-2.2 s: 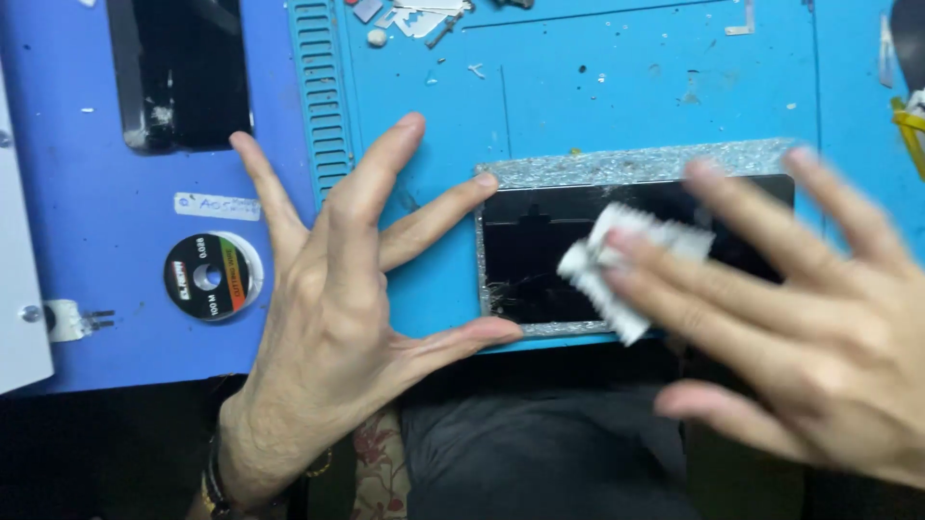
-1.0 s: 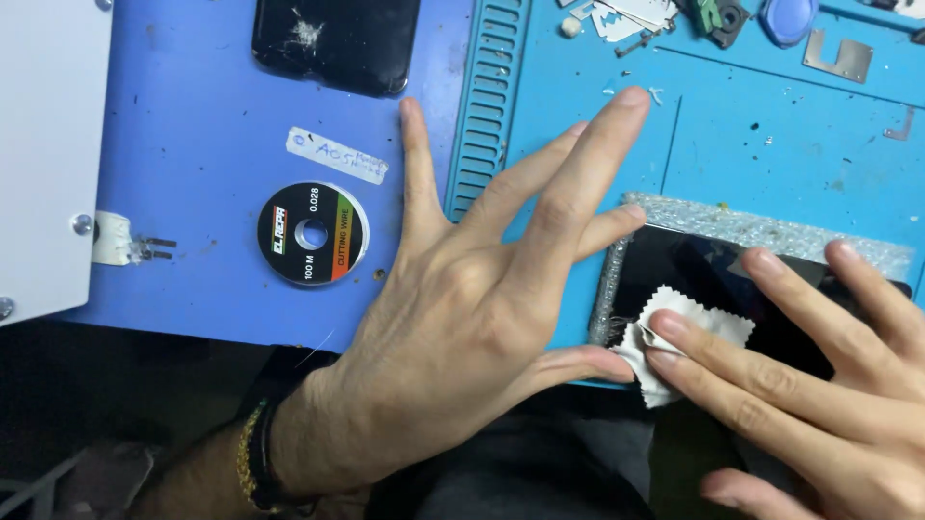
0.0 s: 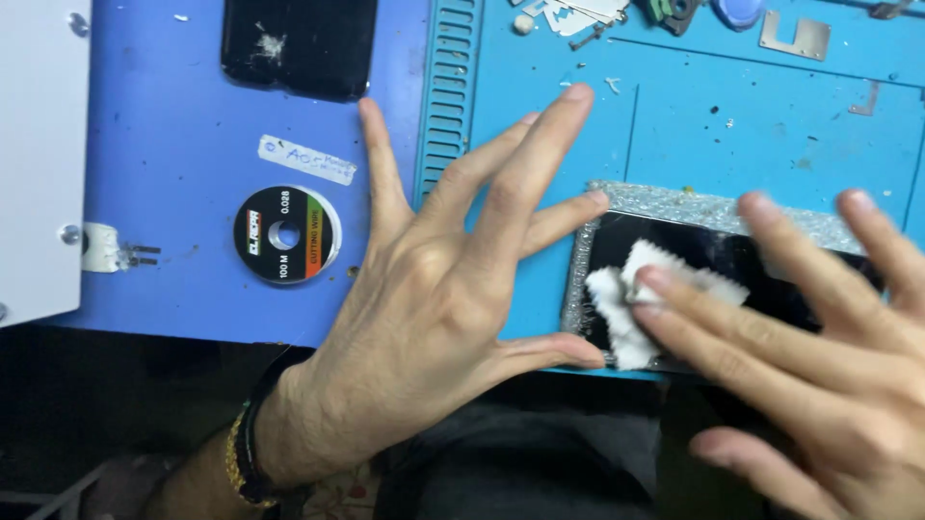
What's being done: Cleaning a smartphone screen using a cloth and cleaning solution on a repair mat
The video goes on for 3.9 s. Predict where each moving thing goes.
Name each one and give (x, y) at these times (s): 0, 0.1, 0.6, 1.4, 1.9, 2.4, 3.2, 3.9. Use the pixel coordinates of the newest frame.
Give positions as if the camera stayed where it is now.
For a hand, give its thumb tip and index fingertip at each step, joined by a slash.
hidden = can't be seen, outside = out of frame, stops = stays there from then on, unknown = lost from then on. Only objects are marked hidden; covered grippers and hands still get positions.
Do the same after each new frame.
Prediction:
small white cleaning cloth: (650, 299) (634, 240) (645, 297) (643, 334) (596, 309) (584, 257) (587, 296) (578, 296)
black smartphone screen with cracked corner: (731, 296) (729, 303) (733, 304) (714, 307) (693, 309) (695, 300) (690, 299) (676, 307)
left hand: (611, 379)/(586, 146) (604, 376)/(596, 164) (604, 385)/(589, 146) (607, 375)/(602, 158) (610, 342)/(597, 140) (606, 360)/(586, 160) (599, 364)/(578, 149) (598, 355)/(558, 140)
right hand: (704, 451)/(648, 296) (643, 404)/(620, 239) (706, 447)/(639, 292) (667, 409)/(622, 336) (626, 340)/(592, 319) (626, 266)/(600, 255) (609, 341)/(581, 315) (599, 315)/(592, 301)

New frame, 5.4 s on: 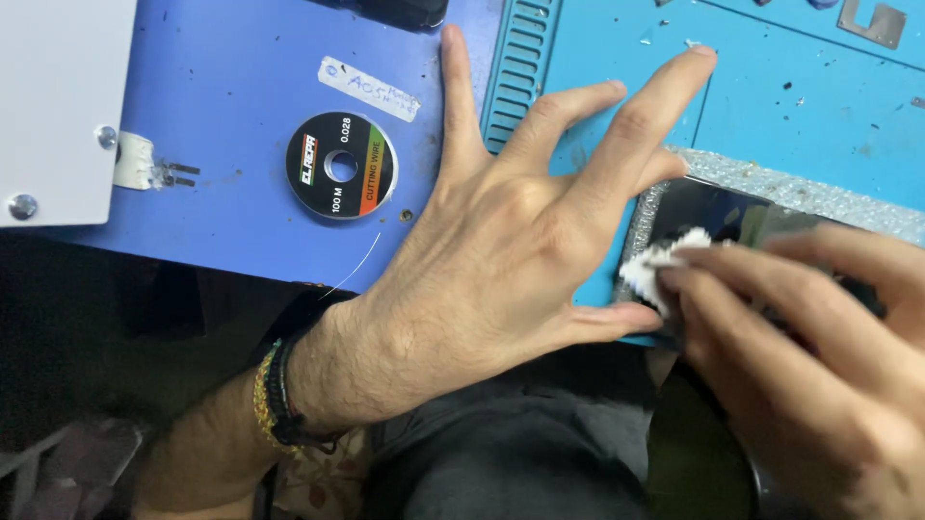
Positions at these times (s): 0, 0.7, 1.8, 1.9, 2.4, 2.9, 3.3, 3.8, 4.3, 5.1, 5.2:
small white cleaning cloth: (665, 269) (676, 208) (727, 288) (729, 296) (705, 277) (731, 189) (708, 312) (673, 281) (740, 308) (861, 314) (882, 318)
black smartphone screen with cracked corner: (788, 272) (794, 270) (822, 271) (835, 267) (839, 274) (841, 278) (815, 275) (807, 278) (799, 294) (870, 302) (894, 301)
left hand: (659, 340)/(684, 62) (651, 343)/(709, 88) (673, 345)/(699, 86) (686, 341)/(713, 72) (696, 321)/(703, 131) (684, 325)/(695, 122) (640, 336)/(708, 131) (655, 330)/(689, 139) (657, 330)/(672, 158) (746, 355)/(736, 139) (729, 349)/(769, 117)
right hand: (688, 306)/(675, 278) (705, 202)/(696, 199) (743, 332)/(711, 291) (747, 357)/(713, 298) (722, 402)/(698, 295) (703, 311)/(713, 190) (749, 447)/(698, 328) (718, 421)/(673, 304) (756, 427)/(753, 319) (821, 431)/(864, 322) (817, 440)/(879, 320)

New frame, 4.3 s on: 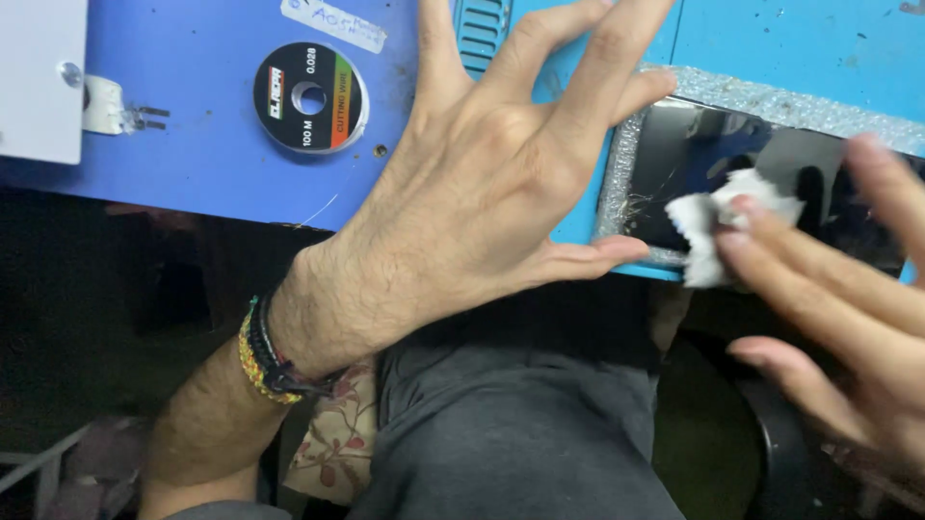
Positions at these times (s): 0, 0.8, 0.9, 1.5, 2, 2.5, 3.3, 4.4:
small white cleaning cloth: (726, 222) (852, 220) (874, 222) (741, 125) (751, 173) (792, 130) (752, 118) (729, 94)
black smartphone screen with cracked corner: (783, 195) (855, 186) (879, 180) (822, 191) (832, 184) (829, 180) (838, 174) (839, 165)
left hand: (644, 258)/(646, 64) (727, 250)/(706, 25) (711, 250)/outside (668, 253)/(680, 25) (677, 237)/(690, 41) (674, 238)/(687, 29) (681, 234)/(688, 44) (682, 240)/(694, 25)
right hand: (748, 344)/(738, 230) (816, 346)/(855, 227) (811, 353)/(871, 224) (672, 276)/(728, 132) (712, 330)/(757, 183) (754, 275)/(776, 144) (738, 251)/(755, 122) (732, 223)/(726, 98)

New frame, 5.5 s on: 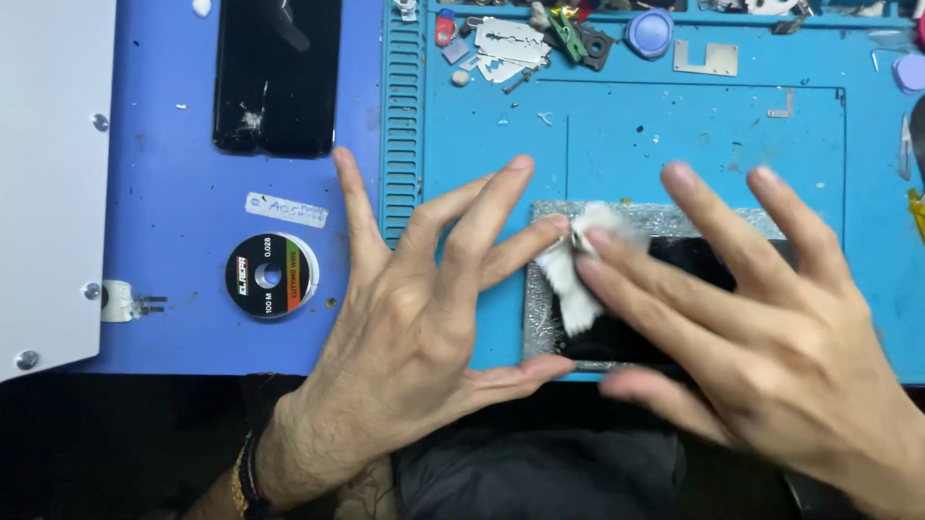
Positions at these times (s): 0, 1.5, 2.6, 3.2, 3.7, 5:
small white cleaning cloth: (584, 260) (722, 316) (817, 309) (643, 338) (591, 335) hidden
black smartphone screen with cracked corner: (688, 300) (726, 296) (709, 297) (710, 314) (691, 312) (661, 305)
left hand: (585, 359)/(549, 197) (592, 356)/(542, 181) (580, 362)/(535, 191) (593, 356)/(556, 204) (561, 359)/(554, 214) (580, 338)/(545, 194)
right hand: (605, 382)/(585, 263) (761, 476)/(731, 324) (808, 444)/(812, 308) (631, 483)/(637, 346) (601, 486)/(588, 346) unknown

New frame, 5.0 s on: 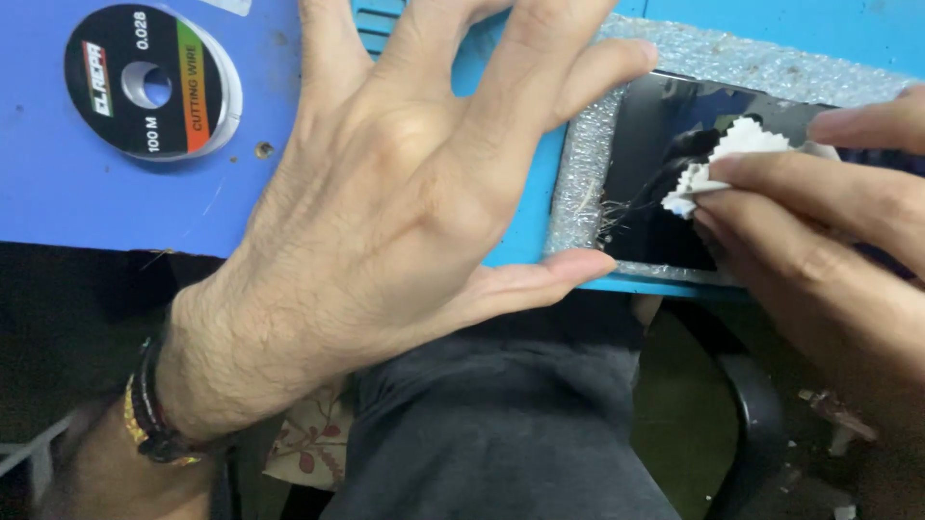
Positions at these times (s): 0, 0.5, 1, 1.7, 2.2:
small white cleaning cloth: hidden hidden (805, 172) (749, 162) (755, 161)
black smartphone screen with cracked corner: (795, 191) (836, 177) (837, 184) (821, 194) (831, 193)
left hand: (634, 235)/outside (628, 245)/outside (634, 252)/outside (632, 256)/(664, 6) (631, 262)/(666, 19)

